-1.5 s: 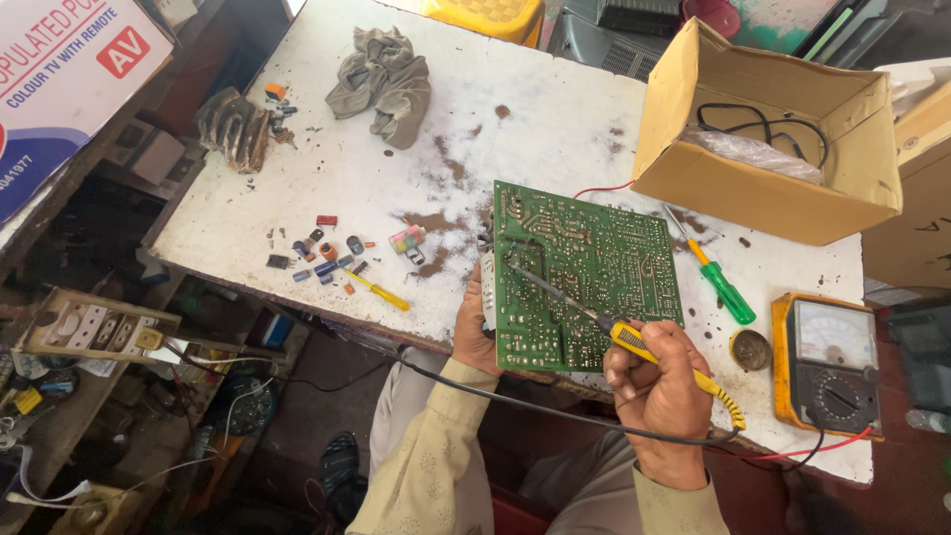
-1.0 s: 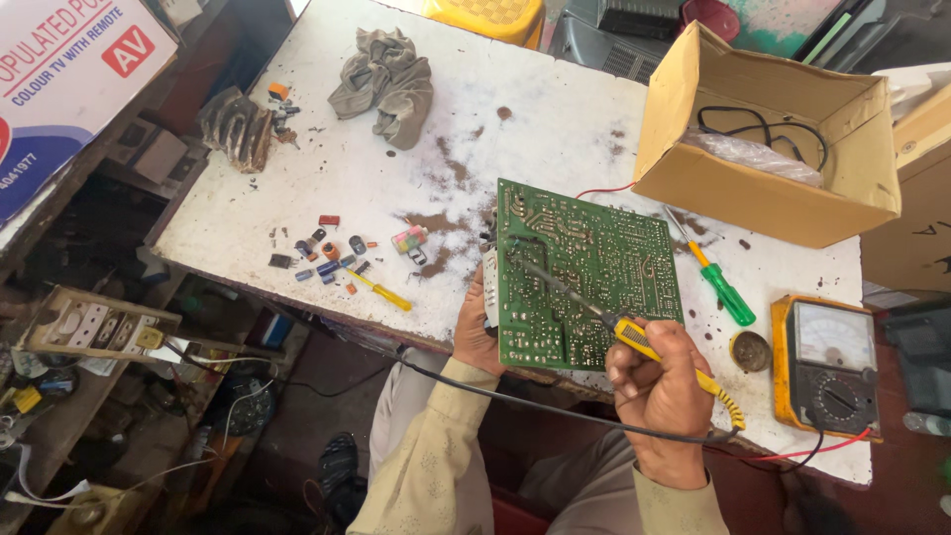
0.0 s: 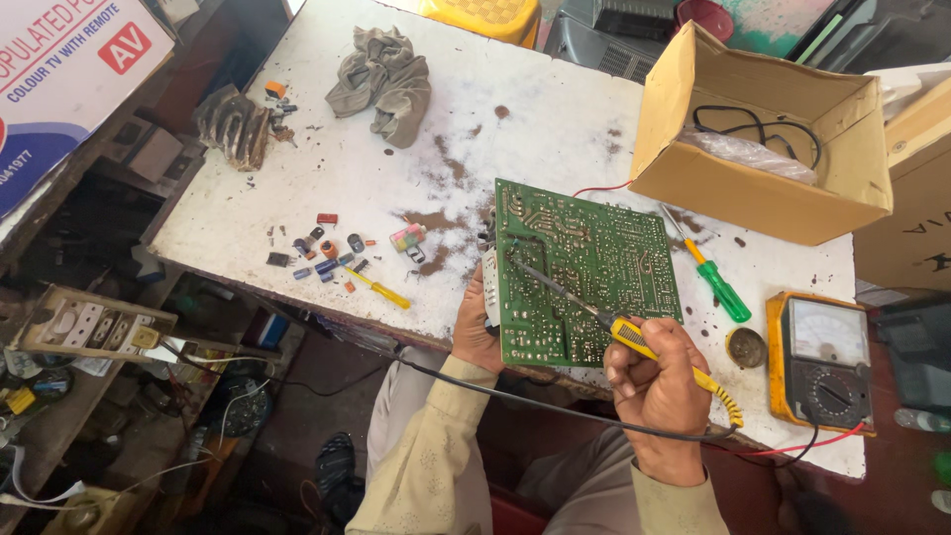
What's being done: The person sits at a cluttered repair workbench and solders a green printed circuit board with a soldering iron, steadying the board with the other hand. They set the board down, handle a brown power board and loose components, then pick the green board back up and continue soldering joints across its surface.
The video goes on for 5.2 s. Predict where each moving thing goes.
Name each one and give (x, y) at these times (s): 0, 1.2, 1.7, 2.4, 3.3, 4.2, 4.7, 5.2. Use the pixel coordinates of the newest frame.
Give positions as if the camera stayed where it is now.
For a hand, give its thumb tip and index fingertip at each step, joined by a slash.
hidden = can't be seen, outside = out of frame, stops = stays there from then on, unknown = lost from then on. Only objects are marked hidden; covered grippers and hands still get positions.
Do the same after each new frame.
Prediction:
green circuit board with brown component side: (582, 275) (580, 277) (581, 276) (554, 278) (558, 277) (578, 274) stops
yellow soldering iron: (623, 331) (623, 333) (624, 332) (789, 505) (767, 509) (623, 323) stops
left hand: (504, 280)/(505, 252) (510, 281)/(510, 255) (507, 281)/(509, 254) (476, 285)/(495, 271) (465, 278)/(500, 270) (502, 282)/(498, 253) stops
right hand: (655, 326)/(637, 331) (655, 330)/(637, 333) (652, 327)/(634, 330) (805, 502)/(781, 502) (798, 513)/(783, 532) (632, 317)/(618, 309) (631, 321)/(620, 312) (626, 314)/(614, 308)

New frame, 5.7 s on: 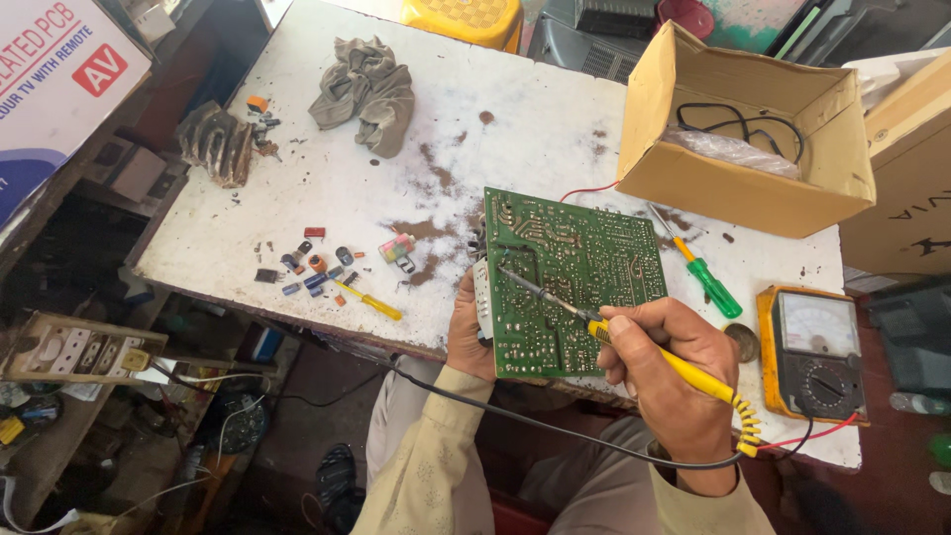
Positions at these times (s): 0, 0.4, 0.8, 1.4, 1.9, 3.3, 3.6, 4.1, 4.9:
yellow soldering iron: (618, 334) (624, 335) (622, 339) (621, 342) (622, 343) (617, 337) (615, 335) (621, 337) (578, 337)
right hand: (621, 322)/(609, 318) (629, 324)/(617, 317) (629, 328)/(615, 322) (629, 331)/(618, 325) (631, 332)/(618, 328) (625, 325)/(612, 321) (623, 324)/(610, 320) (630, 324)/(617, 319) (538, 372)/(556, 348)

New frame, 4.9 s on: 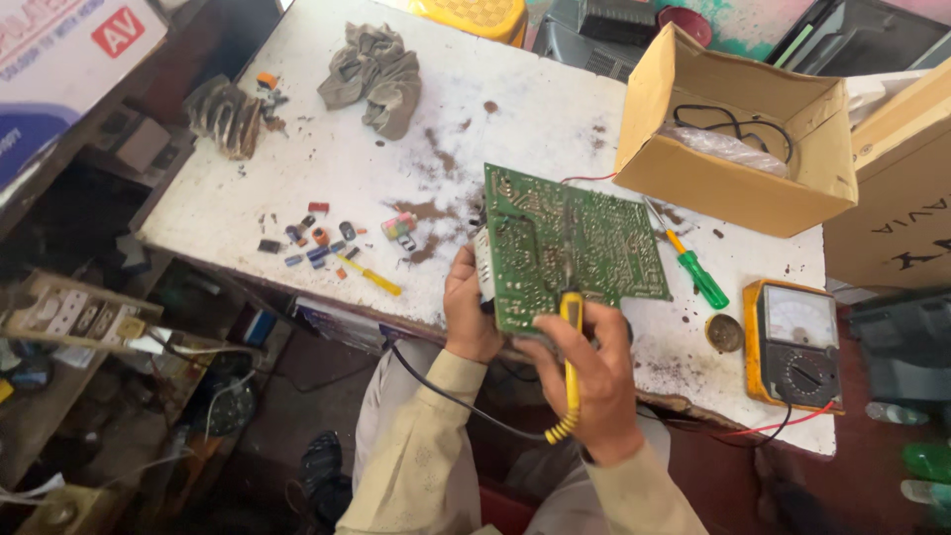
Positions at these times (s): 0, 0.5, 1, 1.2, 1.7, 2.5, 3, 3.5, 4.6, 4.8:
yellow soldering iron: (571, 309) (575, 312) (563, 335) (567, 338) (625, 346) (552, 322) (556, 345) (556, 382) (809, 533) (775, 486)
small black electronic component: hidden (464, 287) (454, 309) (447, 304) (446, 294) (479, 336) (492, 338) (498, 346) hidden hidden
left hand: (489, 260)/(491, 239) (451, 297)/(452, 287) (437, 317)/(440, 303) (428, 318)/(434, 304) (430, 302)/(444, 296) (437, 345)/(456, 328) (456, 363)/(470, 346) (470, 367)/(477, 352) (464, 301)/(460, 276) (479, 303)/(464, 275)
right hand: (531, 342)/(549, 318) (523, 335)/(549, 322) (516, 358)/(544, 345) (515, 363)/(547, 350) (577, 358)/(603, 359) (486, 356)/(509, 345) (491, 355)/(515, 368) (492, 361)/(522, 394) (894, 513)/(837, 517) outside

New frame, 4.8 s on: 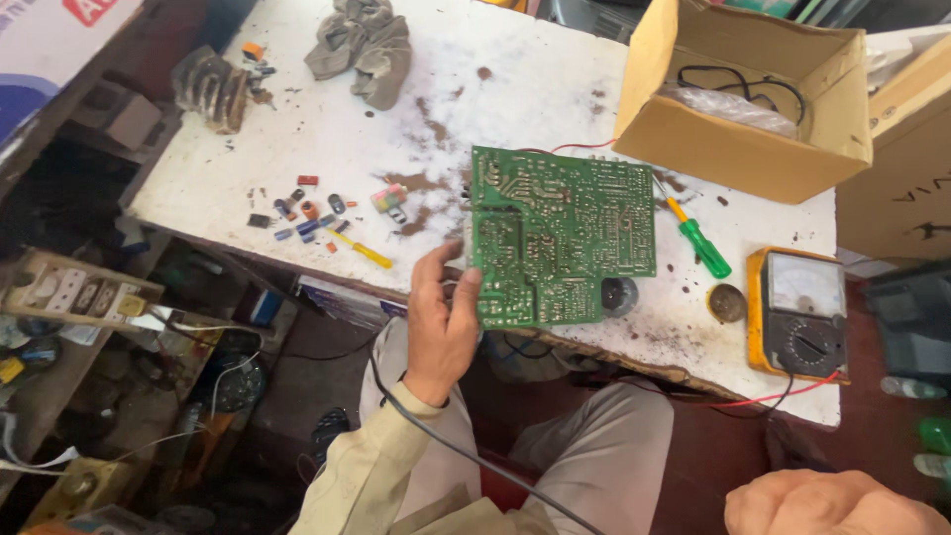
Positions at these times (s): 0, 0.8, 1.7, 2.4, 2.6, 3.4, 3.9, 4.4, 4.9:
yellow soldering iron: (765, 452) (677, 322) (583, 300) (587, 302) (581, 303) (562, 311) (684, 352) (824, 512) (839, 523)
left hand: (467, 273)/(453, 245) (457, 340)/(449, 336) (470, 219)/(497, 211) (478, 210)/(488, 207) (479, 209)/(488, 206) (480, 208)/(488, 206) (527, 316)/(537, 313) (662, 398)/(673, 389) (681, 396)/(688, 386)
right hand: outside (642, 340)/(653, 321) (596, 302)/(587, 288) (589, 314)/(589, 292) (588, 312)/(584, 293) (564, 323)/(568, 298) (712, 363)/(698, 347) (855, 534)/(839, 506) outside/(856, 524)

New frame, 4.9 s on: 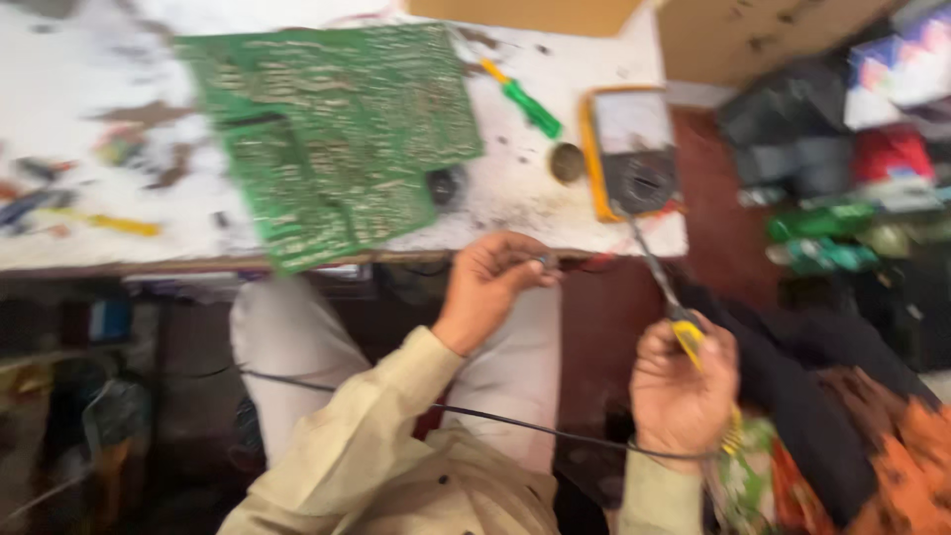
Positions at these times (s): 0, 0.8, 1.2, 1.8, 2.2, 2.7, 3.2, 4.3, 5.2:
green circuit board with brown component side: (339, 137) (339, 137) (339, 137) (339, 137) (325, 85) (393, 61) (409, 71) (440, 79) (336, 38)
yellow soldering iron: (685, 330) (655, 265) (605, 270) (598, 274) (604, 260) (579, 115) (569, 88) (582, 78) (382, 105)
left hand: (538, 265)/(542, 253) (84, 187)/(91, 171) (229, 215)/(225, 198) (282, 198)/(248, 170) (240, 99)/(254, 121) outside outside (204, 201)/(202, 168) (353, 102)/(367, 85)
right hand: (714, 349)/(697, 326) (680, 279)/(666, 274) (621, 267)/(607, 273) (617, 272)/(596, 273) (647, 262)/(615, 246) (546, 177)/(574, 126) (514, 98)/(551, 64) (546, 115)/(592, 73) (314, 151)/(359, 108)

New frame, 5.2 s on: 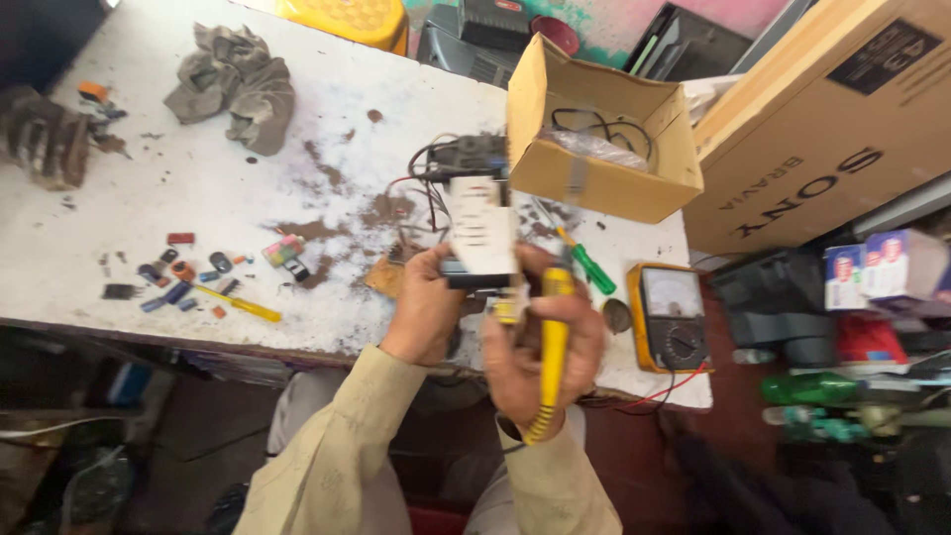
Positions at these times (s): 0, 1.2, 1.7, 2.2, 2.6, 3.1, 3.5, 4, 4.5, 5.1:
green circuit board with brown component side: (498, 230) (445, 277) stops
yellow soldering iron: (556, 297) (546, 359) (539, 354) (545, 356) (538, 357) stops
left hand: (477, 261)/(485, 249) (410, 292)/(430, 268) (401, 297)/(431, 281) stops
right hand: (492, 314)/(546, 299) (567, 354)/(550, 350) (559, 349)/(543, 346) (566, 352)/(549, 349) (557, 352)/(541, 351) stops

